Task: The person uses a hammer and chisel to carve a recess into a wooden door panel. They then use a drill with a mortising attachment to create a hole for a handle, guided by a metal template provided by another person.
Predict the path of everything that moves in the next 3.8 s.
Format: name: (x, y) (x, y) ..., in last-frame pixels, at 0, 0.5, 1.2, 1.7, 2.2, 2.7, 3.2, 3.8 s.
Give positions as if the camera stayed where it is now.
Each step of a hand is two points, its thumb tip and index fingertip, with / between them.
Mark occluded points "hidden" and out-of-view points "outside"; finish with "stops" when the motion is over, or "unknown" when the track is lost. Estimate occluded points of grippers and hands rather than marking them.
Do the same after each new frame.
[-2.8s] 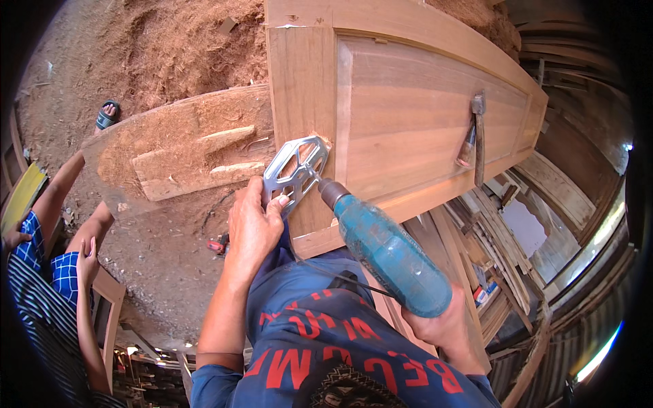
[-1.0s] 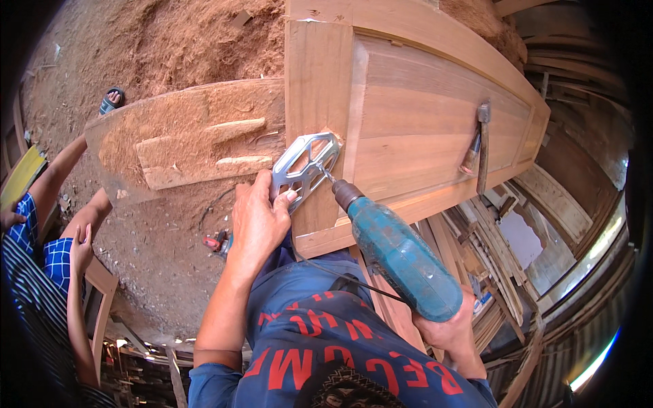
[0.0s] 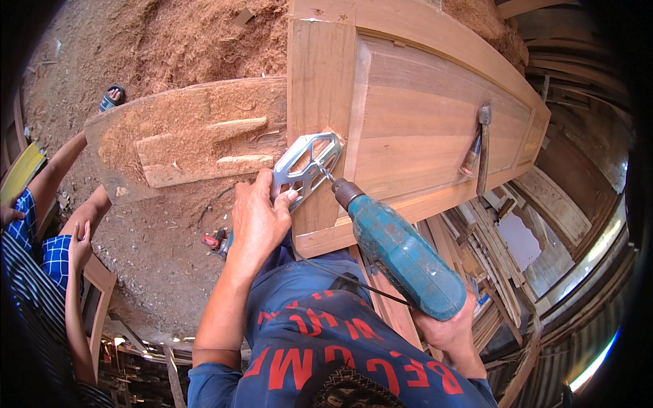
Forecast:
teal electric drill: (401, 252) (397, 254) (391, 257) stops
right hand: (414, 303)/(413, 286) (415, 306)/(416, 295) (405, 312)/(412, 286) (405, 317)/(410, 282) stops

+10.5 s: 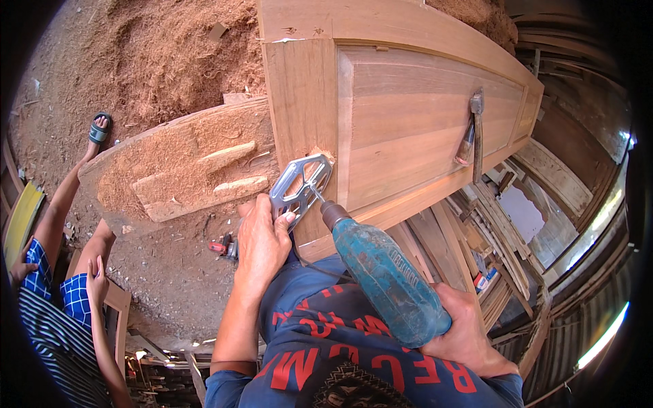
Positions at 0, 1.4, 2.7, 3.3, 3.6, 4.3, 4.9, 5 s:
teal electric drill: (386, 274) (386, 275) (403, 257) (385, 266) (385, 266) (380, 273) (380, 280) (380, 281)
right hand: (411, 333)/(416, 297) (412, 335)/(416, 298) (414, 309)/(421, 281) (404, 310)/(410, 282) (406, 317)/(412, 279) (404, 321)/(409, 287) (403, 330)/(412, 298) (403, 330)/(412, 298)

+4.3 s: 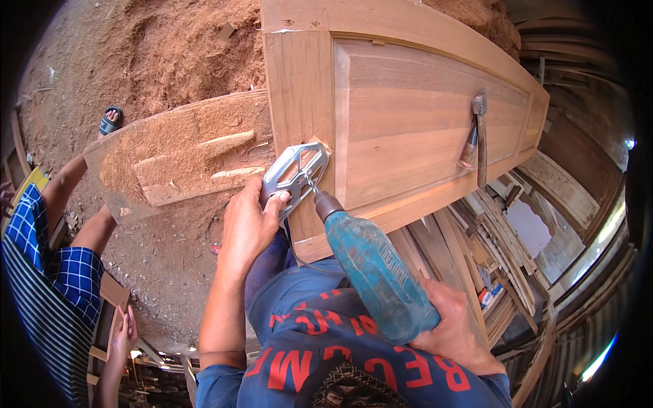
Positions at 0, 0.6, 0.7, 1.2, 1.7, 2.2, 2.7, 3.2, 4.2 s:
teal electric drill: (375, 269) (375, 277) (375, 278) (377, 279) (376, 281) (375, 281) (378, 269) (400, 255) (380, 262)
right hand: (401, 324)/(406, 285) (400, 333)/(409, 296) (399, 333)/(409, 297) (402, 337)/(411, 298) (402, 341)/(412, 301) (400, 343)/(410, 301) (403, 326)/(410, 288) (408, 313)/(419, 285) (396, 313)/(406, 282)

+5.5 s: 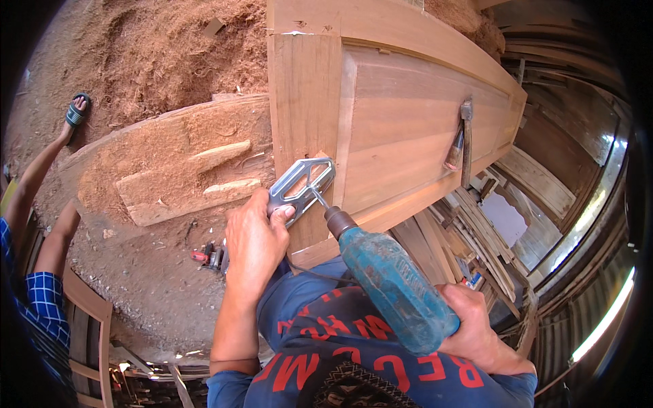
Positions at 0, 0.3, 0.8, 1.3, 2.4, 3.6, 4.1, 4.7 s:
teal electric drill: (393, 283) (393, 283) (393, 282) (393, 282) (392, 281) (392, 281) (413, 264) (425, 253)
silver metal plate with cutouts: (301, 188) (302, 187) (301, 188) (301, 189) (300, 189) (299, 190) (297, 187) (284, 197)
left hand: (284, 209)/(268, 212) (285, 210)/(271, 209) (284, 211)/(269, 212) (284, 212)/(267, 213) (283, 212)/(267, 214) (282, 212)/(263, 215) (279, 207)/(264, 205) (278, 205)/(271, 195)
right hand: (423, 335)/(429, 299) (422, 338)/(428, 300) (422, 335)/(428, 299) (421, 334)/(428, 298) (422, 332)/(428, 298) (422, 332)/(427, 298) (432, 314)/(434, 291) (431, 304)/(435, 284)

